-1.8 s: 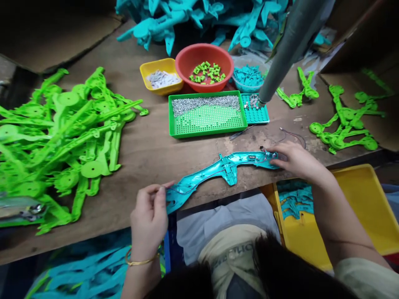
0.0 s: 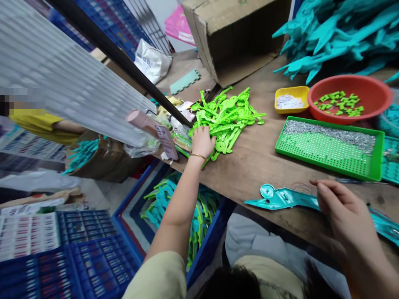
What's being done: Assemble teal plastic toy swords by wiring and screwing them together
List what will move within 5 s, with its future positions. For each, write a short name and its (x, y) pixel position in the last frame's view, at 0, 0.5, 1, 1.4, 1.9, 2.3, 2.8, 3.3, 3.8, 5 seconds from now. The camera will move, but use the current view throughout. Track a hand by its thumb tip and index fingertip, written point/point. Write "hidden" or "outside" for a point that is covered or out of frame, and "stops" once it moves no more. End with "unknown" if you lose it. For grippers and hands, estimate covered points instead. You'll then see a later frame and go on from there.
green plastic arm with round hub: hidden hidden hidden hidden (246, 150) (247, 157) (261, 175) (262, 179) stops
left hand: (216, 136)/(213, 129) (208, 138)/(212, 132) (208, 131)/(209, 125) (216, 139)/(223, 136) (245, 141)/(232, 134) (267, 175)/(268, 162) (284, 202)/(287, 187) (282, 200)/(284, 186) (253, 186)/(255, 183) (251, 169)/(251, 172)
right hand: (316, 188)/(310, 183) (303, 190)/(299, 188) (301, 190)/(297, 189) (301, 191)/(296, 188) (313, 195)/(307, 193) (315, 192)/(308, 185) (320, 190)/(311, 184) (307, 187)/(302, 182) (266, 185)/(264, 182) (260, 191)/(259, 189)

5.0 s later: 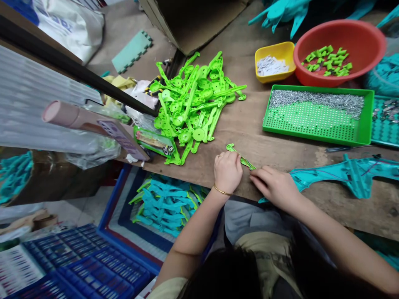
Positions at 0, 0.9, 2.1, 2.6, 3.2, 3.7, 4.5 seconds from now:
left hand: (239, 156)/(239, 159) (245, 164)/(250, 163) (243, 164)/(248, 162) (249, 164)/(248, 163) stops
right hand: (252, 179)/(250, 177) (263, 171)/(261, 173) (258, 172)/(260, 169) (259, 169)/(264, 168) (257, 169)/(257, 168) (258, 171)/(262, 168) (260, 169)/(262, 169)

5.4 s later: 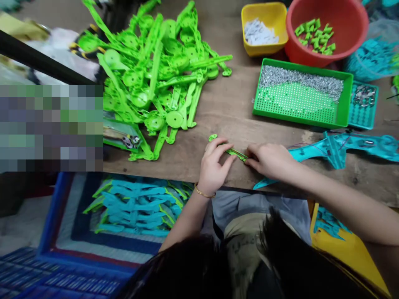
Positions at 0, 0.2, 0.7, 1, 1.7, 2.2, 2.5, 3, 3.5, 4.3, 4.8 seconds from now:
green plastic arm with round hub: (240, 155) (238, 153) (237, 155) (238, 155) (238, 155) (228, 148) (228, 148) (229, 151) stops
left hand: (234, 153)/(234, 146) (225, 153)/(223, 148) (226, 151)/(224, 150) (227, 150)/(224, 151) (223, 149)/(220, 147) (222, 149)/(221, 147) (221, 146)/(222, 147) (223, 146)/(224, 147) (224, 148)/(225, 150) (222, 149)/(225, 150) (225, 153)/(227, 149)
right hand: (247, 159)/(249, 156) (248, 160)/(248, 155) (247, 161)/(248, 158) (246, 161)/(248, 158) (247, 160)/(249, 160) (233, 150)/(234, 152) (233, 152)/(231, 150) (236, 156)/(234, 155) stops

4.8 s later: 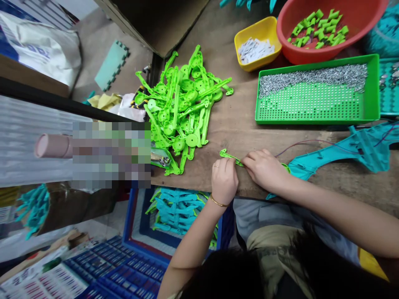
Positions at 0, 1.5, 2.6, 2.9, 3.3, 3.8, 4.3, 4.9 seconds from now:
green plastic arm with round hub: (240, 163) (247, 165) (248, 164) (253, 167) (255, 167) (254, 168) (258, 168) (260, 166)
left hand: (234, 165)/(237, 160) (241, 168)/(246, 166) (246, 172)/(252, 170) (246, 171)/(253, 169) (247, 170)/(253, 169) (242, 172)/(246, 167) (256, 178)/(258, 168) (267, 181)/(272, 172)
right hand: (245, 165)/(245, 166) (256, 173)/(253, 170) (256, 166)/(257, 165) (264, 173)/(262, 169) (270, 179)/(266, 175) (274, 181)/(266, 175) (277, 180)/(272, 175) (284, 167)/(286, 168)

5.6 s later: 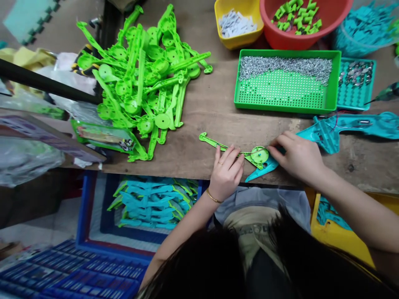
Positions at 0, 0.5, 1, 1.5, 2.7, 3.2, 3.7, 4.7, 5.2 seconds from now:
teal plastic sword body: (326, 132) (327, 132) (333, 129) (333, 126) (330, 135) stops
green plastic arm with round hub: (239, 152) (233, 150) (233, 149) (233, 148) (239, 145) (239, 145) (238, 150) (227, 145) (229, 145)
clear plastic blade cover: hidden hidden hidden hidden hidden hidden (355, 164) (224, 150) (224, 151)
left hand: (241, 166)/(247, 157) (274, 166)/(267, 150) (282, 166)/(275, 149) (281, 165)/(274, 149) (196, 142)/(186, 132) (207, 145)/(203, 141) (231, 146)/(231, 140) (202, 137)/(207, 127) (211, 137)/(207, 128)
right hand: (270, 147)/(273, 148) (272, 150)/(275, 151) (284, 141)/(285, 144) (300, 136)/(299, 137) unknown

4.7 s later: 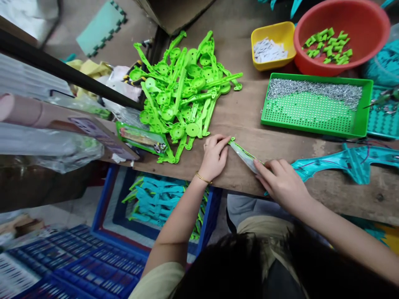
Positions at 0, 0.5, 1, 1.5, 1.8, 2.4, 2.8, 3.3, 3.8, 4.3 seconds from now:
clear plastic blade cover: (247, 161) (247, 162) (249, 163) (255, 168) stops
left hand: (227, 147)/(231, 138) (235, 147)/(232, 138) (233, 147)/(229, 137) (250, 166)/(255, 160) (249, 164)/(251, 157) (248, 164)/(251, 159) (248, 164)/(250, 159) (250, 163)/(250, 159) (250, 161)/(251, 159) (205, 98)/(203, 93)
right hand: (260, 175)/(255, 162) (258, 178)/(257, 163) (268, 171)/(265, 162) (265, 171)/(257, 165) (266, 172)/(257, 164) (258, 157)/(257, 161) (252, 158)/(253, 156) (259, 161)/(257, 161) (262, 160)/(259, 161) (265, 156)/(264, 155)

